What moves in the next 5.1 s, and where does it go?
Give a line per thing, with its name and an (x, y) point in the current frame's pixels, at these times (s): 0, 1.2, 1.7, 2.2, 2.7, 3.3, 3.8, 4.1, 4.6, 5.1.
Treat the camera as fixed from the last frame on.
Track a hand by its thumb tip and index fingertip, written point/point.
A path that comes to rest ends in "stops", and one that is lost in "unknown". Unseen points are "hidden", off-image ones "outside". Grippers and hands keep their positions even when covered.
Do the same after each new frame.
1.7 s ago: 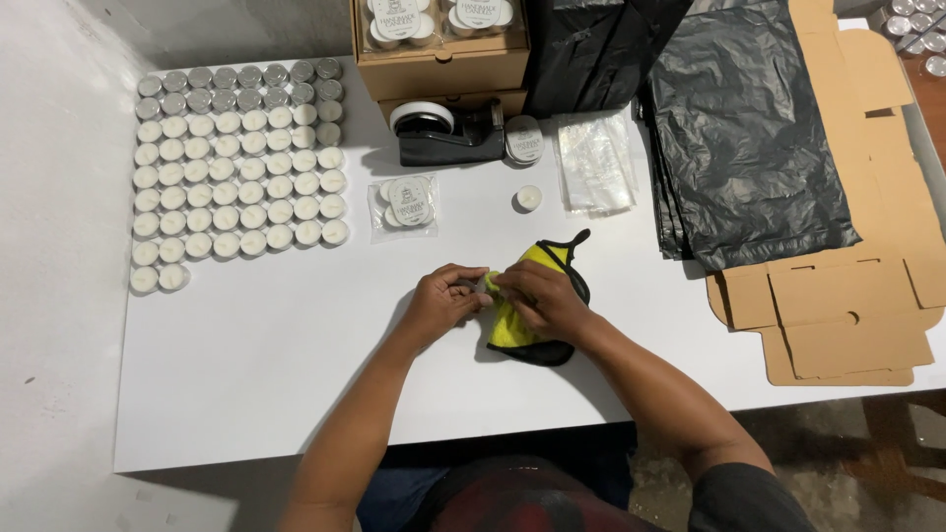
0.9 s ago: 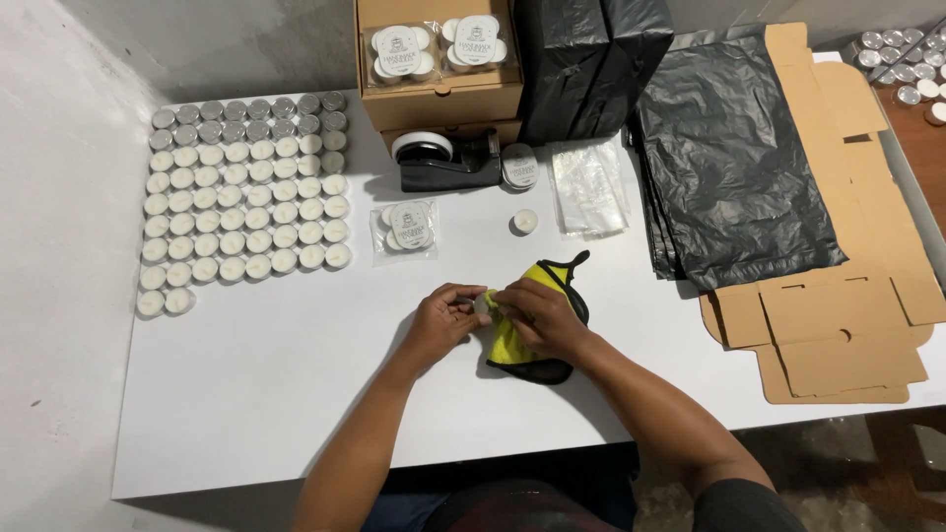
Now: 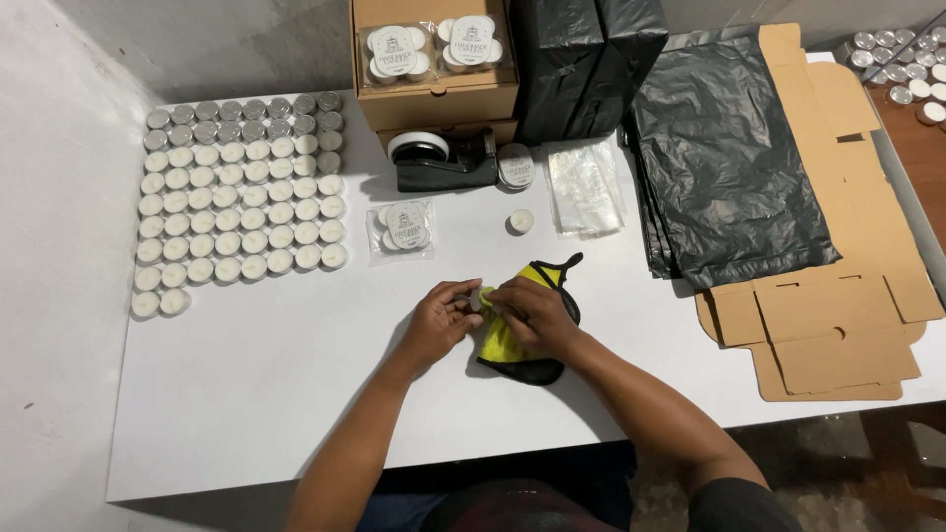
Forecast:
right hand: (497, 302)/(486, 296) (499, 301)/(488, 295) (499, 310)/(488, 305) (501, 310)/(493, 305) (503, 310)/(490, 306) (505, 311)/(492, 305) (505, 312)/(491, 307) (505, 313)/(492, 310) (510, 308)/(496, 305) (508, 316)/(495, 319)

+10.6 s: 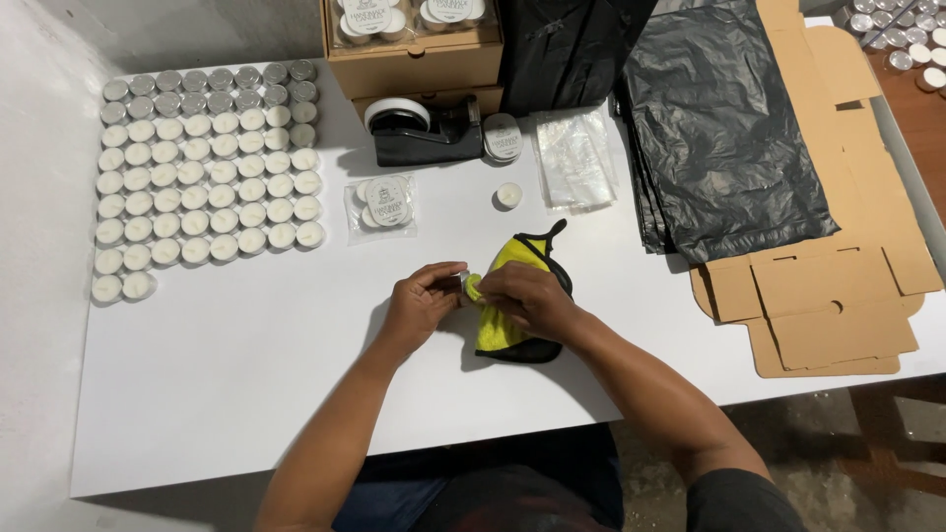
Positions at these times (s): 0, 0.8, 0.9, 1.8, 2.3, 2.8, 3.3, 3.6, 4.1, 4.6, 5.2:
right hand: (486, 296)/(476, 291) (493, 288)/(477, 282) (492, 279)/(481, 269) (494, 280)/(482, 271) (490, 292)/(476, 289) stops

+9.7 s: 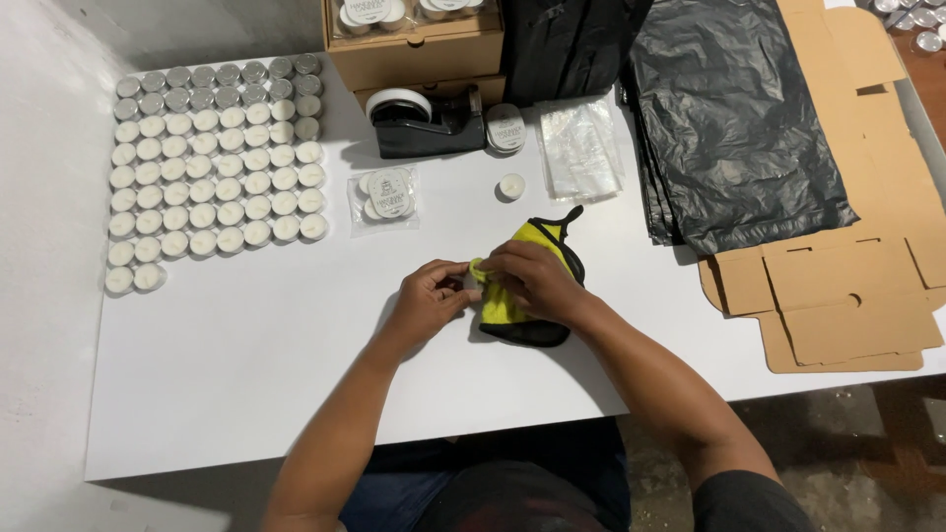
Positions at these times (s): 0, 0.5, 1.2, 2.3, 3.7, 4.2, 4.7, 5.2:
yellow cloth with black trim: (531, 285) (530, 290) (571, 272) (570, 273) (588, 280) (546, 274) stops
white tealight candle in metal cup: (473, 279) (467, 268) (476, 201) (491, 187) stops
white tealight candle in metal cup: (148, 276) (148, 276) (148, 276) (147, 276) (455, 244) (464, 255) (476, 256) (472, 257)
left hand: (480, 306)/(475, 274) (468, 289)/(465, 253) (477, 210)/(471, 180) (165, 290)/(135, 278) (463, 259)/(457, 230) (471, 279)/(469, 248) stops
right hand: (492, 272)/(481, 268) (495, 281)/(487, 274) (539, 246)/(532, 233) (537, 248)/(531, 233) (543, 277)/(541, 263) (509, 261)/(507, 234) (504, 263)/(493, 252) (495, 272)/(486, 264)

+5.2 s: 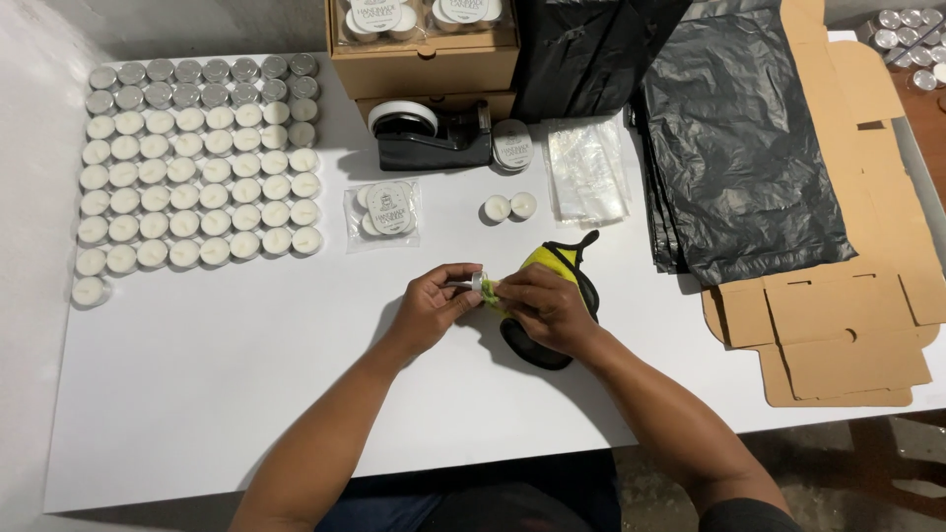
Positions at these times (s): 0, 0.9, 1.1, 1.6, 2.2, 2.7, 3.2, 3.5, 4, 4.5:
left hand: (478, 297)/(477, 272) (485, 303)/(484, 275) (481, 298)/(480, 273) (482, 302)/(479, 273) (485, 301)/(483, 273) (479, 294)/(477, 267) (481, 295)/(479, 269) (480, 294)/(479, 269) (488, 314)/(484, 281) (484, 320)/(483, 283)
right hand: (500, 299)/(491, 291) (507, 287)/(498, 279) (503, 299)/(494, 291) (500, 286)/(494, 273) (500, 283)/(495, 271) (499, 297)/(492, 288) (499, 292)/(492, 283) (498, 299)/(491, 290) (508, 286)/(496, 279) (508, 295)/(498, 290)

